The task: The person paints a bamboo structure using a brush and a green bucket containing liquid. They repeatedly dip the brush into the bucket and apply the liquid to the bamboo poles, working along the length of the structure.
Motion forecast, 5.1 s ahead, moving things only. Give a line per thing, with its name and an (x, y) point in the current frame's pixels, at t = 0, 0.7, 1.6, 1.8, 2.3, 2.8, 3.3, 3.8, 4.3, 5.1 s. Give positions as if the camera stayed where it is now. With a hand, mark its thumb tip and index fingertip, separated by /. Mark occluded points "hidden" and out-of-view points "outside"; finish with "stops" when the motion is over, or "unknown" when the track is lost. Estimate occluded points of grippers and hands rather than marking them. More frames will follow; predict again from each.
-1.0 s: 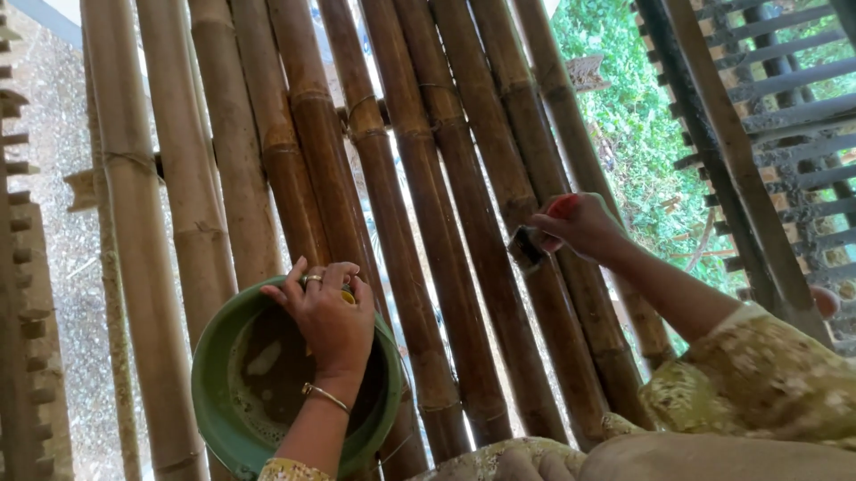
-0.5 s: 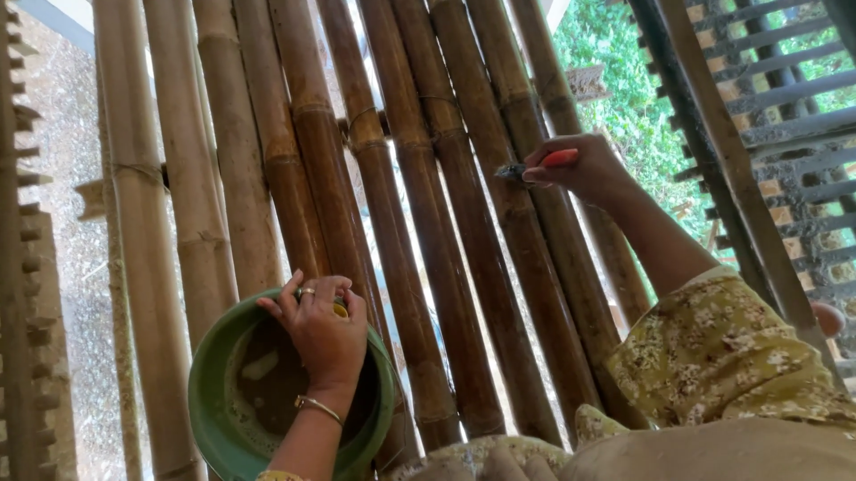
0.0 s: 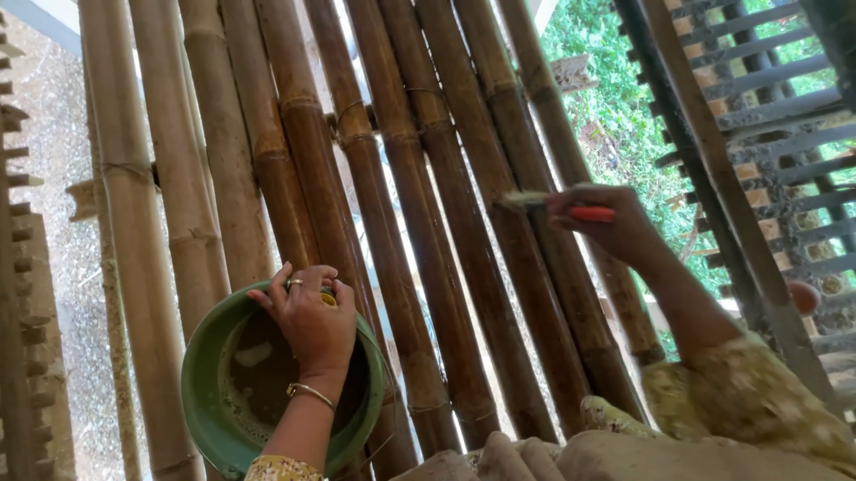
paintbrush with red-orange handle: (558, 207) (530, 136) (573, 240) (604, 293) (600, 313) (617, 360) (602, 314) (554, 294) (536, 307) (570, 281)
left hand: (337, 289)/(336, 277) (329, 291)/(332, 281) (338, 285)/(336, 278) (338, 284)/(336, 274) (348, 286)/(335, 269) (352, 287)/(337, 269) (358, 295)/(337, 267) (362, 299)/(356, 283) (382, 300)/(374, 285) (419, 325)/(415, 308)
right hand: (550, 226)/(550, 211) (527, 125)/(526, 133) (562, 239)/(569, 246) (591, 289)/(600, 307) (593, 311)/(597, 318) (607, 349)/(617, 369) (592, 311)/(596, 312) (562, 314)/(531, 286) (532, 322)/(525, 314) (584, 295)/(547, 264)

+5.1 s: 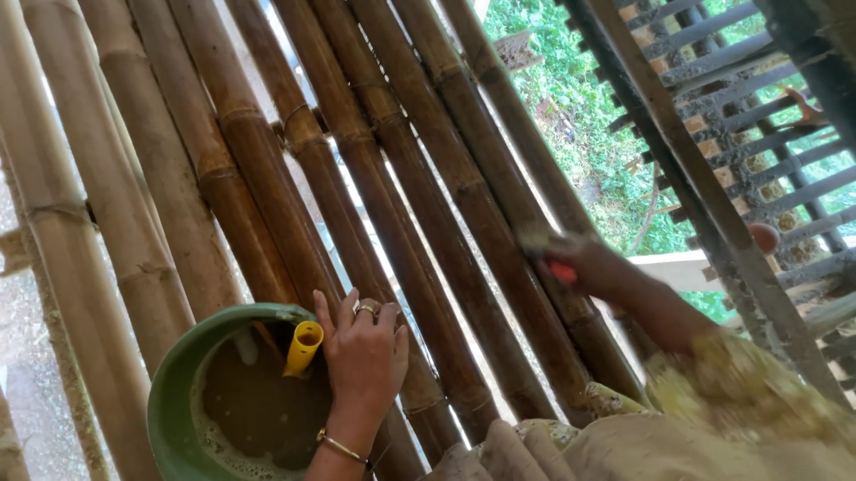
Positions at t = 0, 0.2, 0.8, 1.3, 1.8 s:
paintbrush with red-orange handle: (548, 259) (541, 288) (455, 224) (457, 214) (431, 290)
left hand: (403, 328)/(396, 312) (401, 320)/(399, 314) (398, 322)/(401, 311) (402, 323)/(401, 312) (362, 346)/(361, 322)
right hand: (564, 272)/(524, 246) (546, 305)/(542, 300) (451, 239)/(451, 235) (450, 226)/(452, 224) (412, 299)/(412, 298)

